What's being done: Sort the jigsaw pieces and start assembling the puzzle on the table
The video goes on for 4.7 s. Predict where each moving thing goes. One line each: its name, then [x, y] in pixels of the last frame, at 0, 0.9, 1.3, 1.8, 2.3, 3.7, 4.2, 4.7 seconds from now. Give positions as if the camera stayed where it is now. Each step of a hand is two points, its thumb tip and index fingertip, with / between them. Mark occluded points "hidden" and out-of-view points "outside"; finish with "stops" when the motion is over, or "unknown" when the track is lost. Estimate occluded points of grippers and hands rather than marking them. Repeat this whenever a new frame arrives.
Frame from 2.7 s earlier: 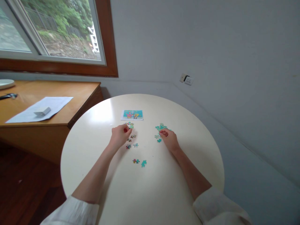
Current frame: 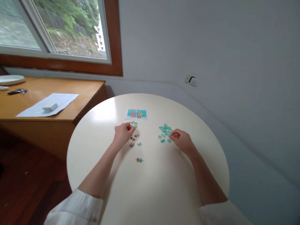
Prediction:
teal jigsaw piece: [171, 137] [177, 143] [177, 143] [177, 143] hidden hidden hidden hidden
orange and teal jigsaw piece: [139, 160] [139, 149] hidden hidden hidden hidden hidden hidden
pile of multicolored jigsaw pieces: [135, 133] [131, 130] [130, 128] [132, 133] [135, 134] [137, 138] [131, 133] [134, 133]
pile of teal jigsaw pieces: [166, 133] [166, 133] [166, 133] [166, 133] [171, 129] [175, 128] stops
left hand: [133, 128]/[130, 133] [123, 120]/[124, 119] unknown
right hand: [169, 136]/[170, 137] [140, 150]/[141, 136] [129, 133]/[134, 120] [138, 132]/[137, 125] [162, 128]/[161, 122] [142, 144]/[146, 128] [130, 134]/[129, 130] [138, 129]/[135, 125]

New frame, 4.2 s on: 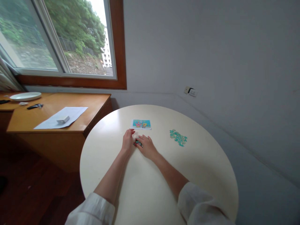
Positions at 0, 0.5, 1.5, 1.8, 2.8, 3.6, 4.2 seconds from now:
pile of multicolored jigsaw pieces: [138, 142] [141, 142] [143, 143] [145, 144] [143, 143] [139, 143] [138, 143]
left hand: [130, 129]/[134, 130] [135, 133]/[136, 132] [138, 138]/[140, 135] [143, 147]/[144, 141] [139, 144]/[141, 145] [133, 138]/[134, 142] [132, 138]/[131, 143]
right hand: [136, 144]/[135, 139] [144, 139]/[140, 135] [144, 136]/[142, 131] [147, 133]/[144, 131] [147, 134]/[143, 132] [145, 137]/[141, 136] [142, 143]/[140, 143]

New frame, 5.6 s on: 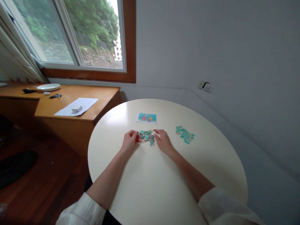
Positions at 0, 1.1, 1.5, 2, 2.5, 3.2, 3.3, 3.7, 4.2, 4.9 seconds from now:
left hand: [140, 131]/[138, 135] [146, 143]/[145, 146] [146, 144]/[146, 146] [147, 145]/[148, 147] [146, 145]/[147, 147] [144, 140]/[145, 143] [143, 139]/[145, 140] [143, 144]/[143, 136] [143, 142]/[146, 140] [141, 144]/[142, 140]
right hand: [155, 135]/[152, 132] [156, 143]/[153, 140] [156, 143]/[152, 140] [155, 144]/[153, 140] [156, 144]/[153, 141] [158, 140]/[154, 136] [158, 141]/[154, 136] [157, 143]/[154, 136] [157, 143]/[154, 140] [157, 143]/[154, 140]

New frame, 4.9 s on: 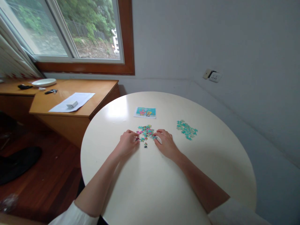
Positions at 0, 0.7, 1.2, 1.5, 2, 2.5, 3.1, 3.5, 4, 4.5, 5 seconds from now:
pink, white and teal jigsaw piece: hidden [137, 135] [139, 121] [145, 97] [148, 81] [154, 82] [158, 84] [157, 84] [158, 89] stops
left hand: [138, 140]/[139, 136] [138, 137]/[141, 135] [140, 118]/[136, 119] [145, 97]/[142, 96] [152, 83]/[149, 80] [159, 80]/[155, 80] [165, 83]/[161, 82] [164, 87]/[160, 81] [161, 93]/[163, 83] [158, 92]/[161, 81] [160, 94]/[159, 86]

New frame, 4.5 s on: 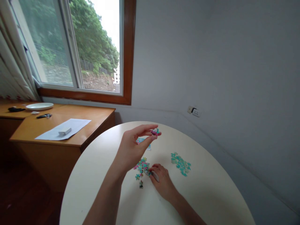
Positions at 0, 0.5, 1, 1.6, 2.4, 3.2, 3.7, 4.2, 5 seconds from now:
pink, white and teal jigsaw piece: [155, 132] [155, 134] [155, 137] [155, 138] [153, 138] [155, 137] stops
left hand: [157, 136]/[158, 127] [158, 139]/[157, 131] [161, 142]/[154, 135] [160, 144]/[150, 137] [160, 144]/[147, 138] [159, 141]/[150, 136] [159, 141]/[156, 133] [156, 138]/[158, 131] [159, 141]/[155, 134]

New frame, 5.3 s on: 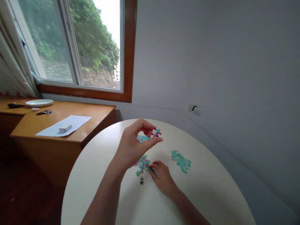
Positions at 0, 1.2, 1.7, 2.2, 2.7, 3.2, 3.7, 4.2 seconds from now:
left hand: [162, 139]/[154, 132] [163, 140]/[145, 134] [162, 138]/[151, 131] [158, 135]/[159, 127] [155, 133]/[161, 125] stops

